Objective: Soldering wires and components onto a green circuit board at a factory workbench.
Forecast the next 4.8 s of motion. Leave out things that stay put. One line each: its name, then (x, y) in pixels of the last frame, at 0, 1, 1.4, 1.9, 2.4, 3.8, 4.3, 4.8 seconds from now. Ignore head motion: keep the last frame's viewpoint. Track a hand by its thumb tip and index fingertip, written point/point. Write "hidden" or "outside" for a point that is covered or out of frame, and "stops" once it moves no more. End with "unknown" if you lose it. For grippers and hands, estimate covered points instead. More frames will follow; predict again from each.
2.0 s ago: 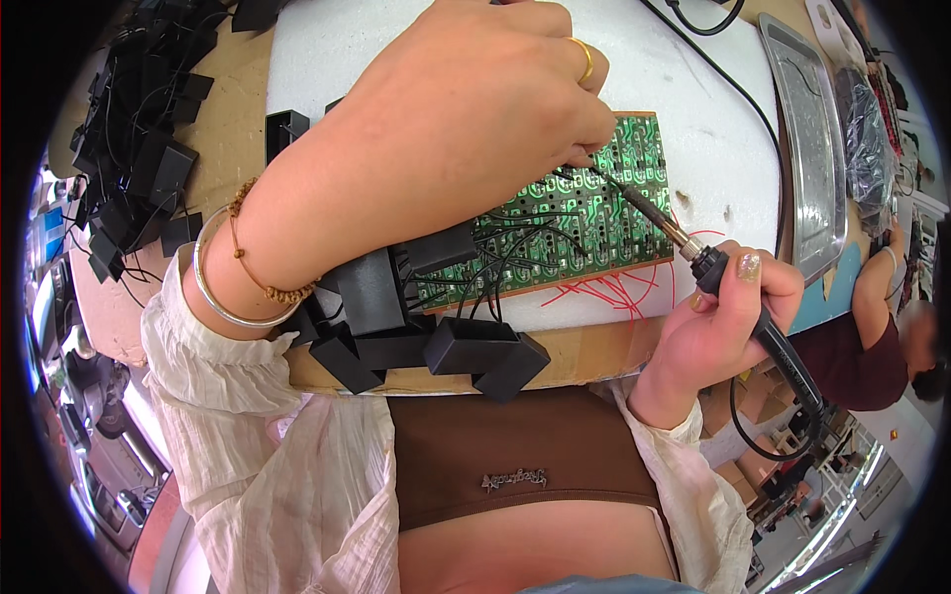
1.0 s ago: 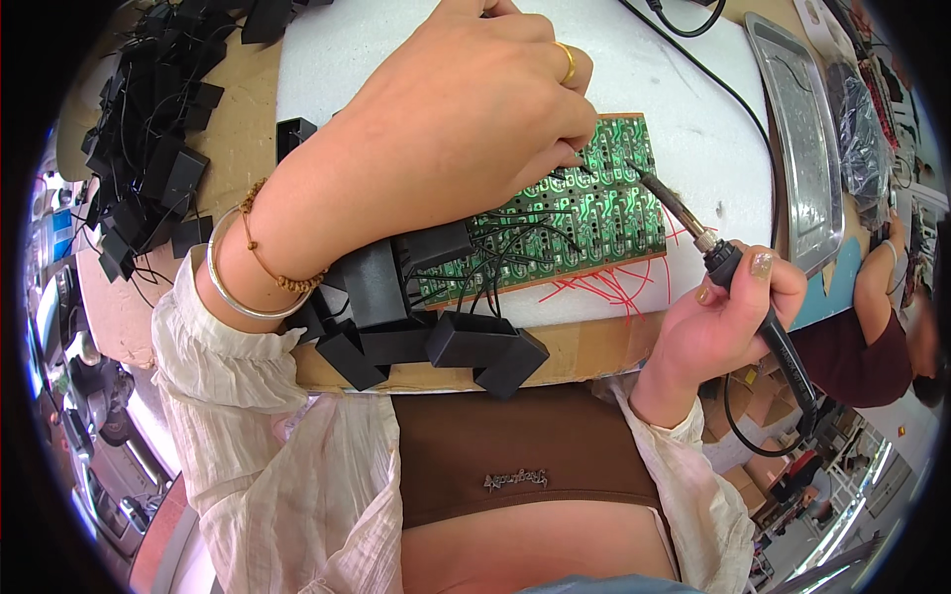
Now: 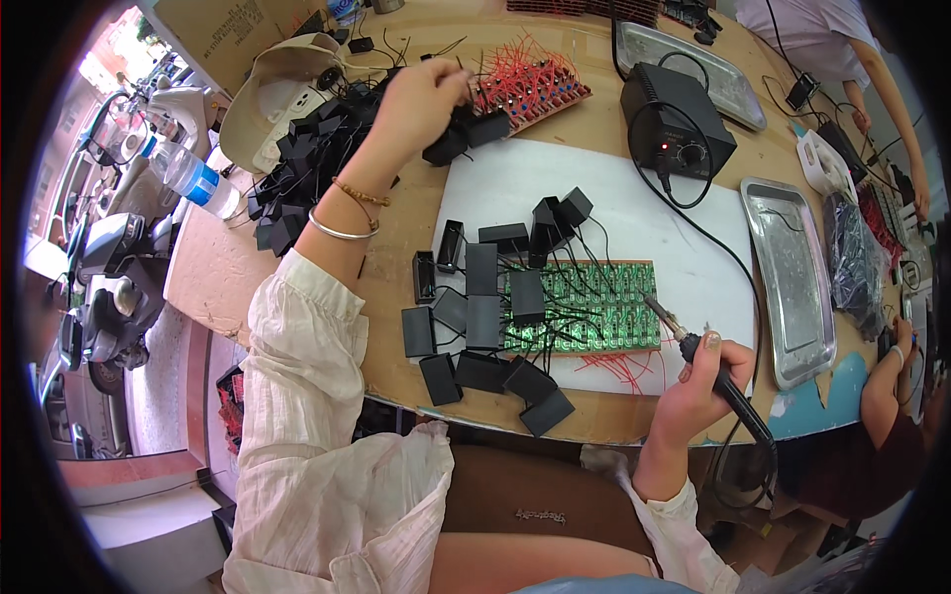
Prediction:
black soldering iron: (698, 353) (690, 356) (694, 346) (718, 345) (712, 341) (715, 354) (706, 354) (798, 393)
left hand: (472, 78)/(467, 86) (423, 181)/(412, 165) (554, 253)/(594, 195) unknown
right hand: (712, 339)/(712, 352) (681, 315)/(678, 329) (696, 302)/(702, 319) (718, 309)/(731, 320) (719, 302)/(724, 315) (716, 334)/(722, 339) (712, 331)/(714, 331) (815, 368)/(804, 368)

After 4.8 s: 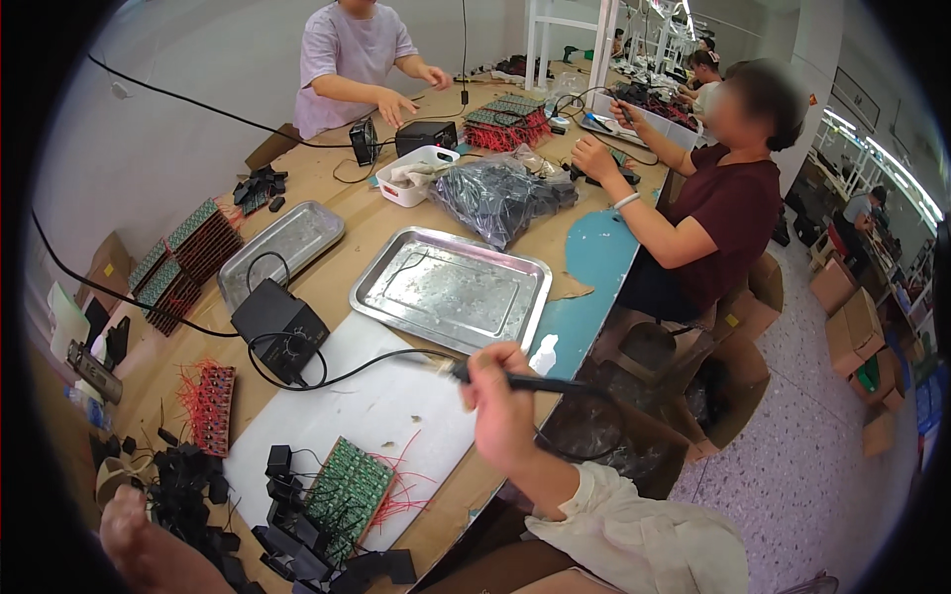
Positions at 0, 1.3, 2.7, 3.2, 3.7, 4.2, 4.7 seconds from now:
black soldering iron: (498, 379) (473, 408) (452, 421) (455, 472) (454, 487) stops
small black plastic box with wires: hidden (216, 489) (242, 524) hidden hidden hidden hidden
left hand: outside/(113, 513) (224, 494)/(210, 502) (255, 500)/(241, 485) (362, 518)/(353, 509) stops
right hand: (482, 355)/(482, 361) (479, 392)/(482, 397) (456, 408)/(465, 403) (454, 465)/(471, 460) (451, 479)/(470, 469) (443, 489)/(466, 473) (443, 486)/(469, 473)

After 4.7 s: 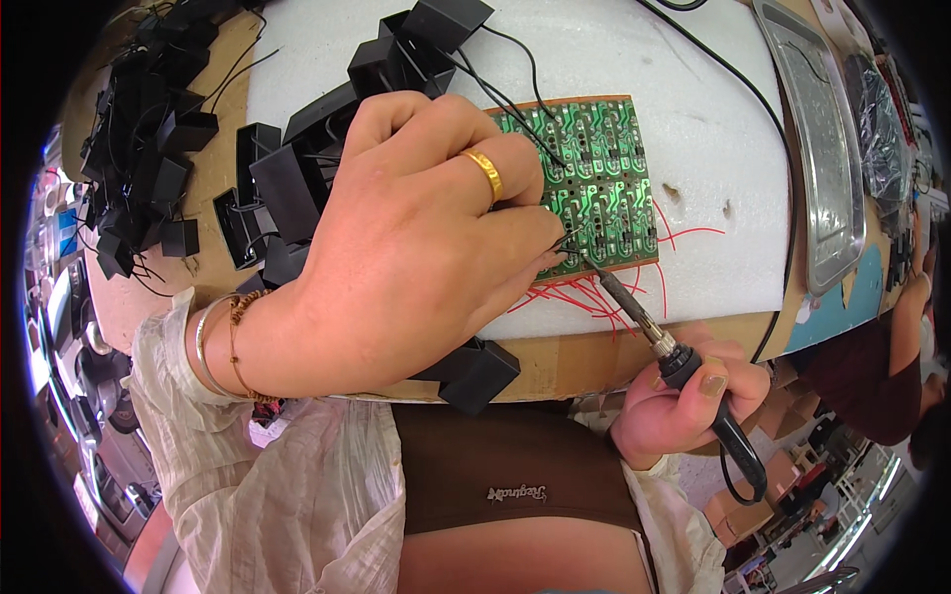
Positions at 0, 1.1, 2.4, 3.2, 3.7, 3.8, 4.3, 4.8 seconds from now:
black soldering iron: (682, 368) (685, 366) (690, 368) (700, 368) (717, 355) (729, 335) (706, 339) (683, 337)
left hand: (518, 255)/(533, 233) (514, 265)/(536, 239) (502, 265)/(528, 248) (515, 262)/(531, 240) (510, 238)/(535, 213) (513, 226)/(533, 197) (513, 225)/(533, 209) (507, 227)/(527, 215)
right hand: (713, 380)/(719, 366) (715, 372)/(721, 367) (723, 375)/(724, 371) (736, 380)/(733, 366) (763, 366)/(741, 359) (775, 354)/(751, 341) (745, 355)/(738, 341) (704, 348)/(720, 341)

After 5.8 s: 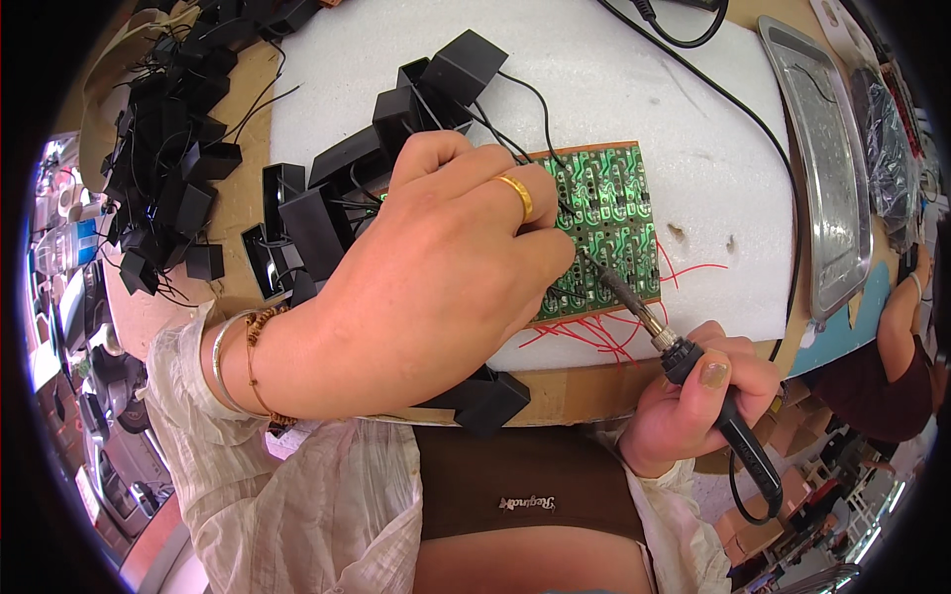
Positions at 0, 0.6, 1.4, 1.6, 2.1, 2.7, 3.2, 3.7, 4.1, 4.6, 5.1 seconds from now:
black soldering iron: (684, 361) (683, 360) (694, 362) (704, 371) (705, 369) (705, 356) (699, 360) (713, 376) (716, 381) (758, 342) (734, 323)
small black plastic box with wires: hidden hidden hidden hidden hidden outside (214, 29) hidden hidden hidden hidden
right hand: (699, 366)/(718, 365) (699, 366)/(719, 362) (719, 373)/(731, 362) (732, 383)/(738, 369) (738, 378)/(734, 364) (732, 357)/(725, 352) (725, 371)/(724, 361) (740, 391)/(740, 375) (748, 397)/(741, 383) (797, 354)/(785, 340) (772, 328)/(761, 319)

